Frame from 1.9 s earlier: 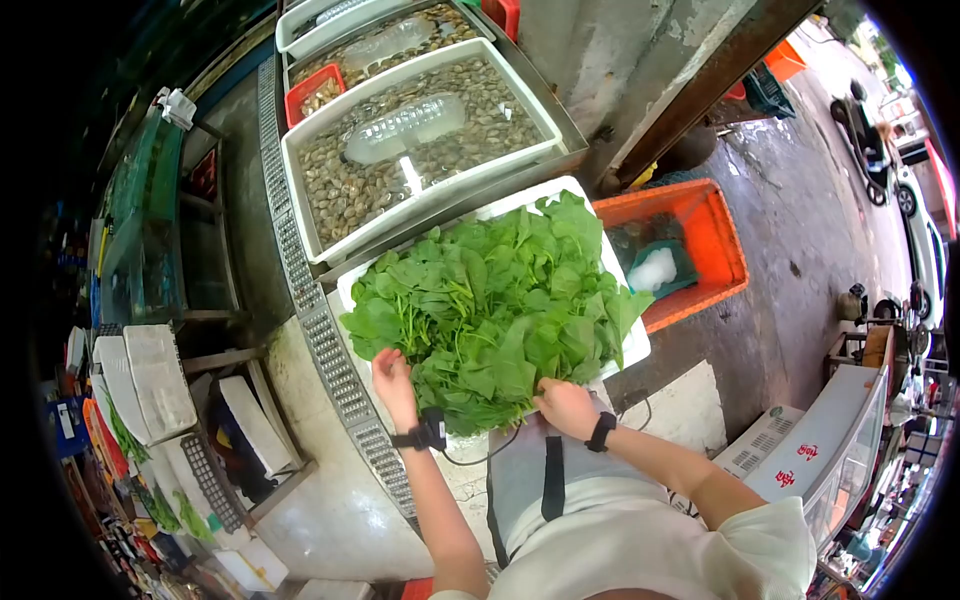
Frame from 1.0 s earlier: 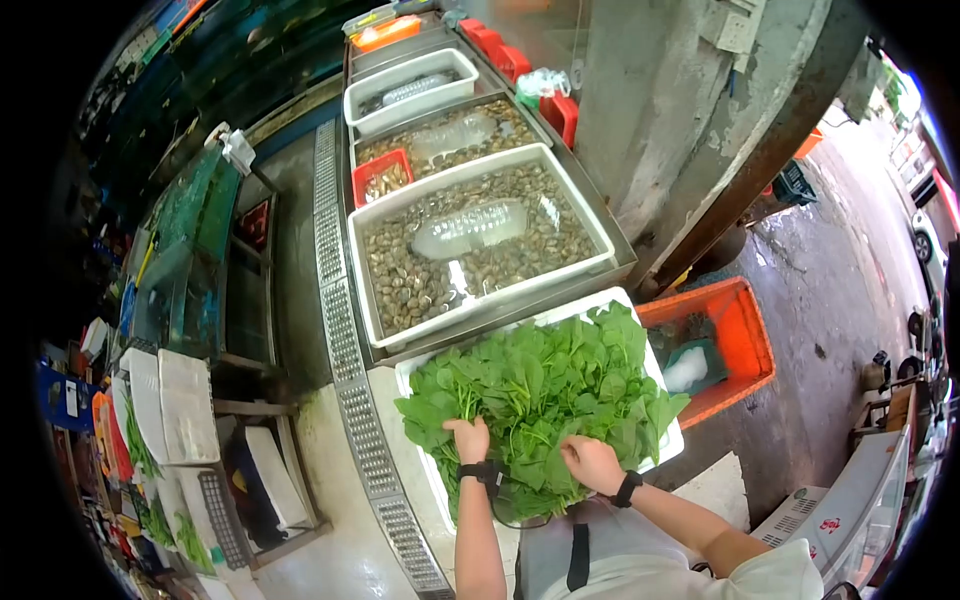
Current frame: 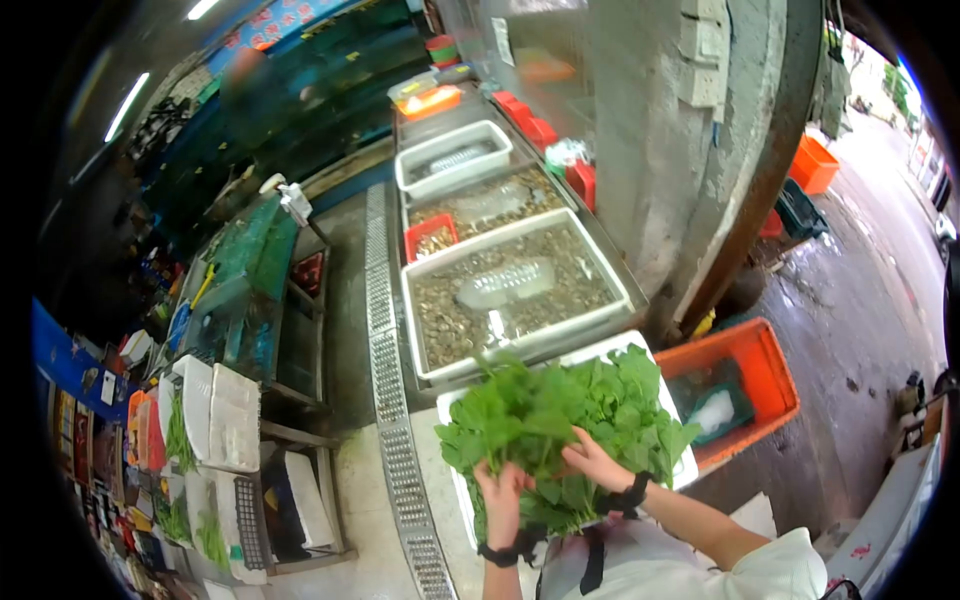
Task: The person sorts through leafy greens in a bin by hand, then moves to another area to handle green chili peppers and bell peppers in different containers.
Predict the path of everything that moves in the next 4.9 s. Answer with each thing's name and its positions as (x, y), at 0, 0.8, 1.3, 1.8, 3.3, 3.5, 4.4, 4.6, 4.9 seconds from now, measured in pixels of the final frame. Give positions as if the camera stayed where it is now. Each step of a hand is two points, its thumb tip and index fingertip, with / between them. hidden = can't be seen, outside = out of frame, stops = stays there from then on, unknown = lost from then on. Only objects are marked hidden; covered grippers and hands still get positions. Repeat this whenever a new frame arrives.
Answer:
bunch of leafy greens: (521, 417) (548, 482) (553, 479) (566, 486) (560, 525) (560, 525) hidden hidden hidden
left hand: (518, 476)/(502, 465) (565, 520)/(543, 507) (529, 516)/(515, 513) (544, 519)/(526, 514) outside outside outside outside outside
right hand: (567, 456)/(571, 432) (575, 495)/(583, 456) (592, 481)/(602, 444) (610, 486)/(619, 452) outside outside outside outside outside

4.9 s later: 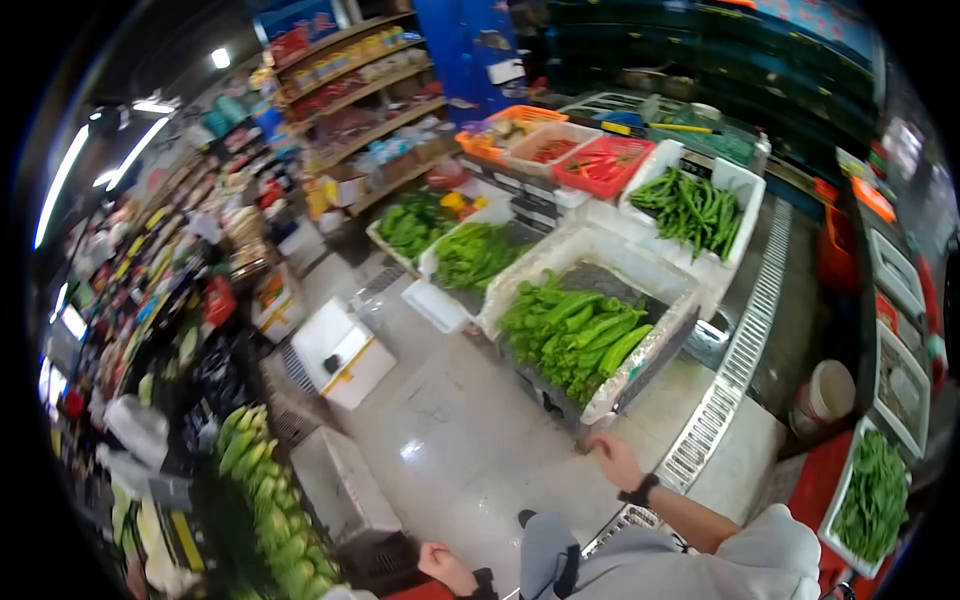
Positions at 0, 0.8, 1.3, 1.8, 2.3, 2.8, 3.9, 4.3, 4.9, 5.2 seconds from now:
large green pepper: hidden hidden (583, 239) (614, 314) (614, 276) (602, 323) (610, 320) stops
small green pepper: hidden hidden hidden (581, 296) (581, 296) (581, 296) (565, 286) (585, 300) (557, 268) (557, 268)
left hand: (441, 546)/(446, 546) (468, 301)/(477, 302) (523, 276)/(526, 268) (535, 296)/(534, 288) (516, 300)/(519, 296) (541, 299)/(549, 287) (534, 310)/(538, 288) (526, 304)/(535, 288) (502, 285)/(512, 271) (502, 283)/(511, 275)
right hand: (597, 440)/(592, 437) (556, 313)/(548, 308) (585, 250)/(593, 242) (612, 305)/(616, 304) (603, 285)/(621, 280) (555, 330)/(571, 333) (577, 264)/(580, 264) (567, 296)/(570, 303) (530, 267)/(530, 270) (517, 275)/(521, 275)

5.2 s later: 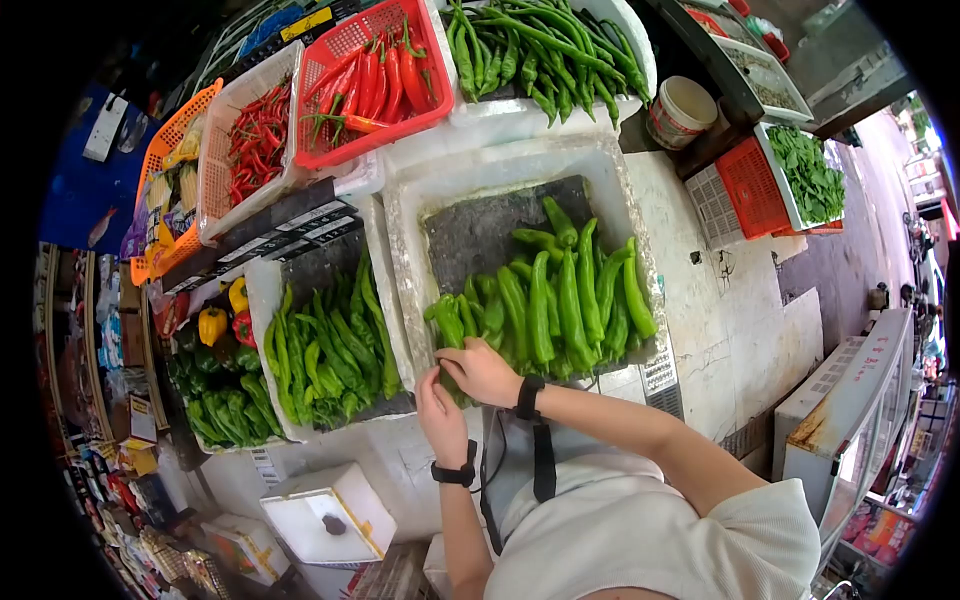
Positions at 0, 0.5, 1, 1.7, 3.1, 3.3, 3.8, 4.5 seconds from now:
left hand: (442, 387)/(435, 366) (450, 387)/(436, 378) (461, 379)/(445, 366) (457, 370)/(441, 359) (486, 371)/(472, 347) (497, 353)/(489, 333) (495, 335)/(486, 325) (497, 328)/(470, 312)
right hand: (448, 362)/(443, 351) (453, 389)/(438, 376) (448, 364)/(443, 359) (467, 352)/(449, 337) (507, 351)/(489, 338) (510, 346)/(496, 329) (514, 349)/(503, 323) (525, 343)/(519, 314)

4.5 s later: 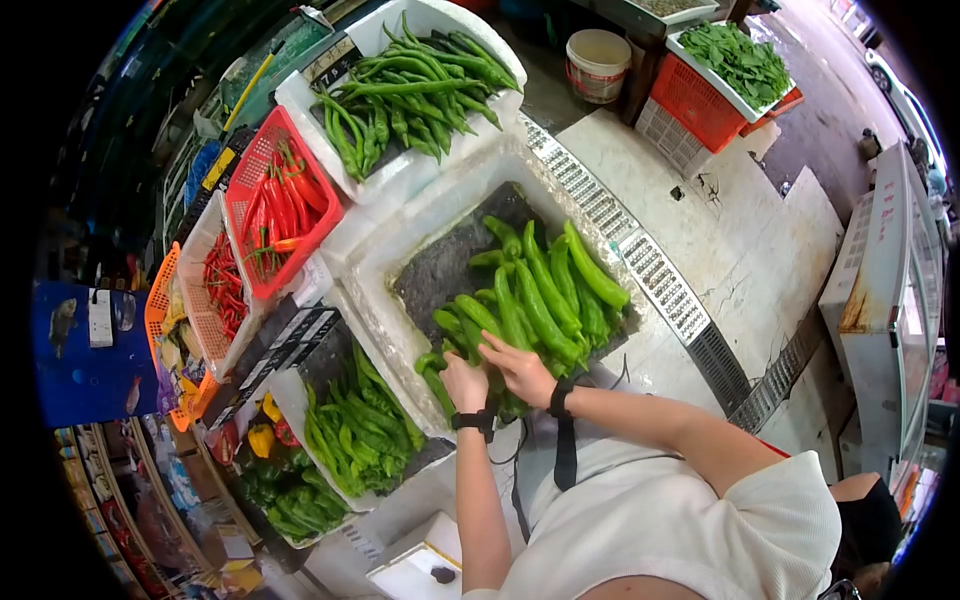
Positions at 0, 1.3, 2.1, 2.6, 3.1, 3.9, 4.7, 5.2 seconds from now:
short green pepper: (502, 235) (502, 235) (502, 235) (493, 216) (464, 215) hidden hidden hidden
left hand: (481, 354)/(452, 350) (468, 395)/(469, 382) (527, 368)/(514, 342) (472, 408)/(471, 389) (466, 402)/(465, 386) (461, 382)/(444, 367) (478, 388)/(459, 375) (449, 392)/(452, 380)
right hand: (501, 361)/(480, 339) (500, 421)/(481, 407) (530, 325)/(525, 317) (527, 257)/(520, 243) (472, 223)/(490, 221) (596, 287)/(594, 272) (527, 183)/(522, 177) (469, 249)/(483, 246)

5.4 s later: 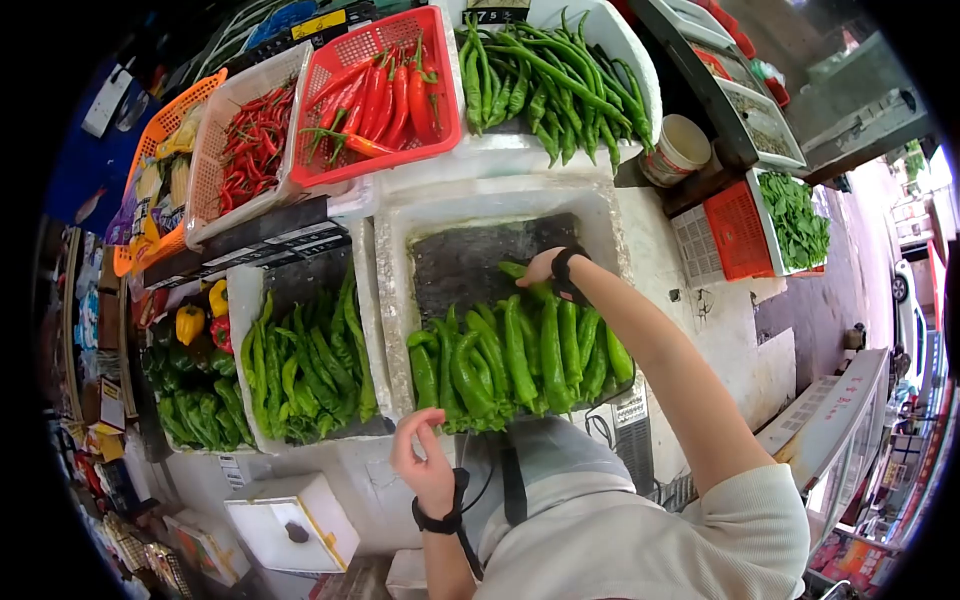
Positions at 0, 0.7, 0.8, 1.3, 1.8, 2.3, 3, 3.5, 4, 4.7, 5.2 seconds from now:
curved green pepper: (525, 276) (546, 231) (561, 243) (587, 333) (588, 356) stops
long curved green chili: hidden hidden hidden hidden hidden hidden (573, 85) (573, 85) (573, 85) (573, 85) (556, 70)
left hand: (423, 420)/(430, 409) (432, 418)/(440, 409) (443, 411)/(451, 401) (498, 405)/(510, 398) outside outside/(414, 590) (400, 429)/(402, 416) (618, 433)/(623, 423) (787, 334)/(782, 329) (672, 140)/(658, 121) (618, 105)/(606, 102)
right hand: (516, 284)/(529, 281) (569, 236)/(562, 230) (594, 261)/(586, 247) (582, 379)/(612, 351) (598, 398)/(625, 374) (632, 369)/(657, 348) (710, 333)/(724, 318) (731, 361)/(731, 348) (776, 327)/(773, 322) (726, 173)/(719, 169) (670, 34)/(662, 29)

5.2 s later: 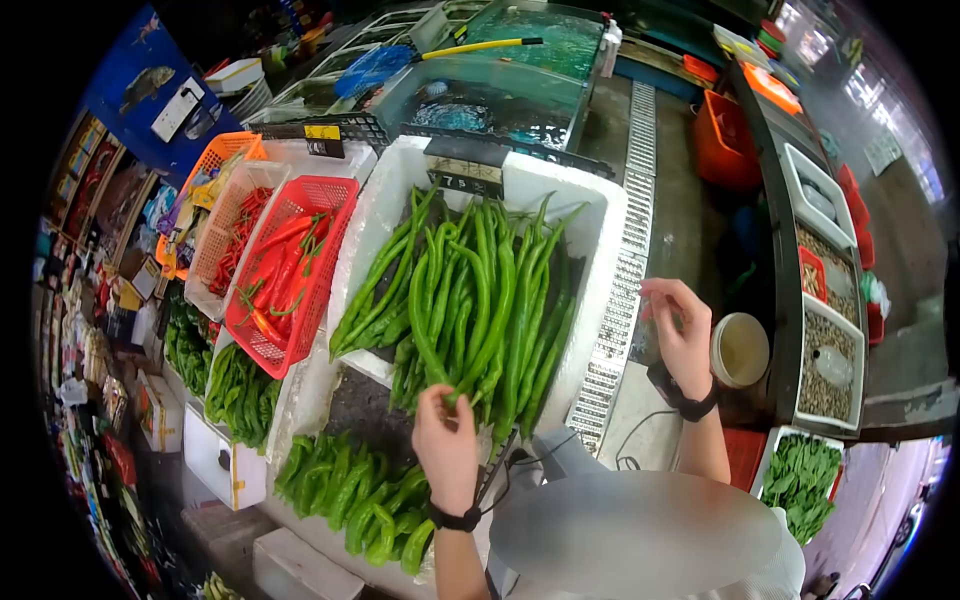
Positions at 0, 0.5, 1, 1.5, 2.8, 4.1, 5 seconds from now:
long curved green chili: (420, 322) (454, 320) (493, 327) (493, 327) (493, 327) (493, 327) hidden
long thin green chili: (523, 312) (523, 312) (583, 290) (494, 352) stops
long thick green chili: hidden hidden hidden hidden (474, 327) (372, 303) (380, 320)
left hand: (463, 396)/(449, 388) (470, 449)/(461, 439) (512, 417)/(507, 415) (386, 432)/(376, 420) (463, 399)/(441, 387) (355, 334)/(337, 333) (451, 386)/(438, 375)
right hand: (658, 292)/(645, 283) (600, 256)/(568, 229) (557, 319)/(538, 319) (439, 264)/(425, 258) (511, 238)/(497, 235) (412, 264)/(382, 252) (491, 261)/(465, 262)

